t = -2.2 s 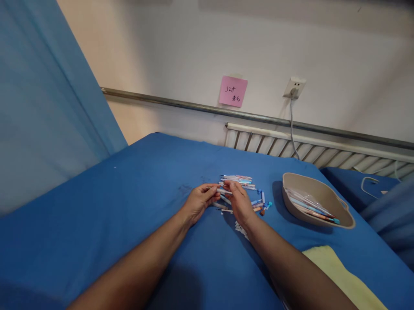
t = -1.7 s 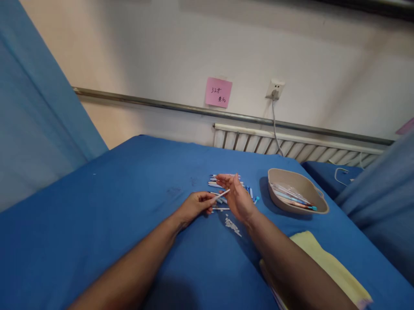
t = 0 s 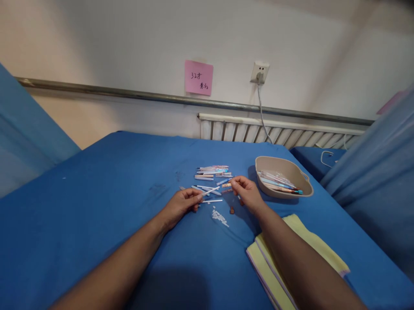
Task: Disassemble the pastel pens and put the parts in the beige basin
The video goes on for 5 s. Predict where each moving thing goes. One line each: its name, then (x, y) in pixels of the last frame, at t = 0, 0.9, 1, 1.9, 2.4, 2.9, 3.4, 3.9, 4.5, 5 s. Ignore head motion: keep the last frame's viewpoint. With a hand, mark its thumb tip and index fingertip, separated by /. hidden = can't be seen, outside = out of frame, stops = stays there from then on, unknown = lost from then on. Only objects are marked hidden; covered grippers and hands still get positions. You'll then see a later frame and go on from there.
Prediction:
white pen with grey grip: (208, 192) (208, 200) (208, 200) (204, 203) (206, 199) (207, 203) (207, 204) (197, 185) (182, 177) (177, 174)
orange patterned pen barrel: (228, 185) (220, 197) (220, 197) (218, 201) (224, 196) (220, 200) (221, 200) (236, 190) (230, 197) (230, 197)
left hand: (204, 197)/(205, 197) (208, 202)/(208, 201) (208, 202)/(208, 201) (210, 206)/(210, 203) (207, 202)/(209, 197) (210, 206)/(209, 207) (208, 205)/(210, 204) (195, 189)/(195, 187) (183, 182)/(182, 179) (177, 179)/(177, 178)
right hand: (232, 182)/(230, 185) (218, 198)/(215, 199) (218, 199)/(215, 199) (215, 204)/(214, 204) (220, 199)/(218, 198) (215, 203)/(214, 203) (216, 202)/(215, 202) (232, 192)/(232, 193) (234, 189)/(233, 191) (240, 185)/(238, 184)

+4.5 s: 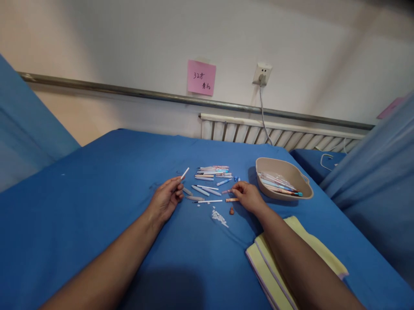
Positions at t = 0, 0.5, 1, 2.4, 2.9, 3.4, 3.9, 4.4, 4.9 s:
white pen with grey grip: (183, 176) (177, 173) (183, 175) (204, 192) (204, 194) (201, 200) (200, 201) (200, 201) (203, 197)
pale lavender pen barrel: hidden hidden hidden (221, 187) (221, 189) (218, 196) stops
left hand: (183, 181)/(183, 178) (178, 178)/(178, 177) (183, 180)/(182, 179) (202, 195)/(204, 194) (202, 197)/(203, 197) (206, 203)/(205, 199) (206, 204)/(204, 202) (205, 204)/(205, 201) (200, 194)/(203, 197)
right hand: (234, 190)/(233, 192) (240, 185)/(239, 185) (239, 183)/(238, 180) (228, 183)/(226, 187) (228, 185)/(226, 188) (217, 196)/(214, 196) stops

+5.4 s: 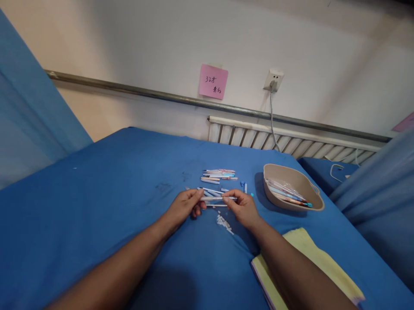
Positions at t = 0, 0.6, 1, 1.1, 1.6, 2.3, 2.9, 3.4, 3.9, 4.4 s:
white pen with grey grip: (210, 199) (213, 198) (216, 198) (218, 197) (229, 185) hidden hidden hidden hidden hidden
pale lavender pen barrel: (226, 198) (230, 197) (232, 192) (231, 193) (243, 191) hidden hidden hidden hidden hidden
white refill with dark tip: (217, 206) (217, 206) (217, 206) (217, 206) (217, 206) (217, 206) (217, 206) (210, 208) (218, 196) (221, 187)
translucent grey pen grip: hidden hidden hidden hidden hidden (200, 202) (200, 202) (200, 202) (200, 204) (193, 192)
left hand: (208, 196)/(207, 199) (209, 201)/(207, 197) (212, 199)/(211, 204) (212, 199)/(210, 204) (210, 200)/(209, 189) (193, 183)/(191, 181) (190, 181)/(188, 180) (192, 185)/(191, 183) (199, 206)/(201, 203) (197, 195)/(199, 193)
right hand: (224, 199)/(222, 199) (224, 199)/(225, 198) (224, 196)/(226, 195) (224, 196)/(226, 195) (247, 192)/(243, 189) (279, 177)/(276, 176) (224, 205)/(219, 205) (222, 210)/(216, 209) (224, 204)/(222, 204) (226, 190)/(226, 194)

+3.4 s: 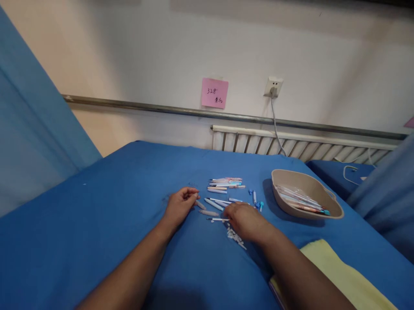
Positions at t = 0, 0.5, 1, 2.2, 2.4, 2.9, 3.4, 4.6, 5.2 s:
white refill with dark tip: (220, 220) (228, 206) (231, 196) (228, 200) (227, 202) (229, 199) (231, 191) (233, 185) (234, 184)
translucent grey pen grip: (209, 214) (210, 215) (202, 202) (201, 204) (201, 206) (197, 196) (200, 197) (200, 192) (201, 192)
left hand: (200, 195)/(199, 193) (209, 217)/(211, 214) (206, 205)/(208, 203) (207, 201)/(203, 206) (207, 201)/(203, 206) (198, 193)/(196, 196) (204, 196)/(201, 198) (201, 192)/(197, 194) (201, 192)/(198, 194)
right hand: (233, 220)/(226, 219) (235, 214)/(233, 214) (235, 198)/(236, 203) (233, 201)/(234, 206) (232, 202)/(233, 207) (234, 200)/(234, 204) (237, 193)/(235, 194) (239, 186)/(235, 184) (242, 185)/(239, 184)

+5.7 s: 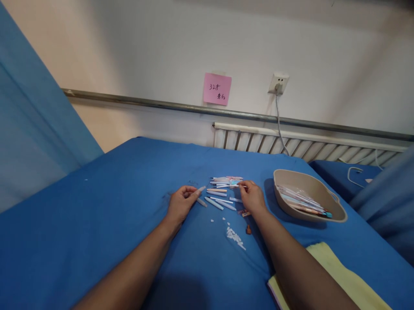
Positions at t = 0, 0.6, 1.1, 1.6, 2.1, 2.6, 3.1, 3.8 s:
translucent grey pen grip: (200, 190) (200, 190) (199, 192) (199, 192) (200, 192) (200, 190) (209, 197) (209, 201)
white pen refill: hidden hidden hidden hidden hidden (223, 182) (235, 197) (234, 202)
left hand: (202, 191)/(197, 191) (203, 191)/(197, 192) (202, 192)/(198, 193) (203, 192)/(198, 193) (203, 192)/(198, 194) (203, 192)/(198, 192) (210, 199)/(210, 196) (211, 201)/(212, 200)
right hand: (241, 186)/(238, 185) (237, 188)/(234, 187) (227, 186)/(225, 186) (225, 187)/(225, 187) (224, 186)/(223, 187) (226, 186)/(227, 185) (240, 206)/(240, 206) (241, 204)/(239, 205)

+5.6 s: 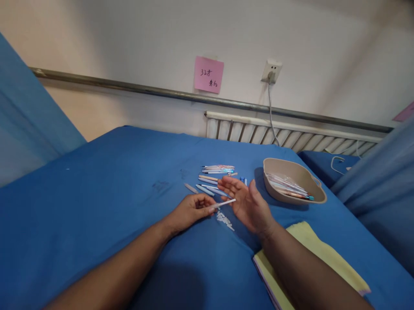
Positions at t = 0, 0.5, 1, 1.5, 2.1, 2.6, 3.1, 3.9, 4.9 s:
translucent grey pen grip: (214, 206) (213, 194) (211, 194) (211, 194) (213, 197) (210, 199) (205, 202) (208, 200) (214, 200)
white pen refill: (227, 202) (220, 184) (219, 183) (220, 186) (224, 192) (218, 200) (217, 201) (217, 199) (222, 200)
pink patterned pen barrel: hidden (237, 194) (233, 194) (232, 186) (236, 191) (231, 199) (230, 200) (231, 200) (233, 200)
left hand: (218, 210)/(217, 208) (213, 197)/(213, 200) (212, 196)/(212, 199) (211, 197)/(210, 197) (212, 199)/(210, 199) (213, 201)/(212, 201) (214, 205)/(213, 202) (213, 200)/(210, 199) (212, 200)/(211, 190)
right hand: (253, 177)/(224, 179) (251, 186)/(250, 188) (237, 198)/(235, 195) (240, 189)/(234, 187) (239, 191)/(235, 191) (228, 201)/(223, 200) (227, 201)/(223, 200) (227, 201)/(224, 199) (226, 201)/(223, 196)

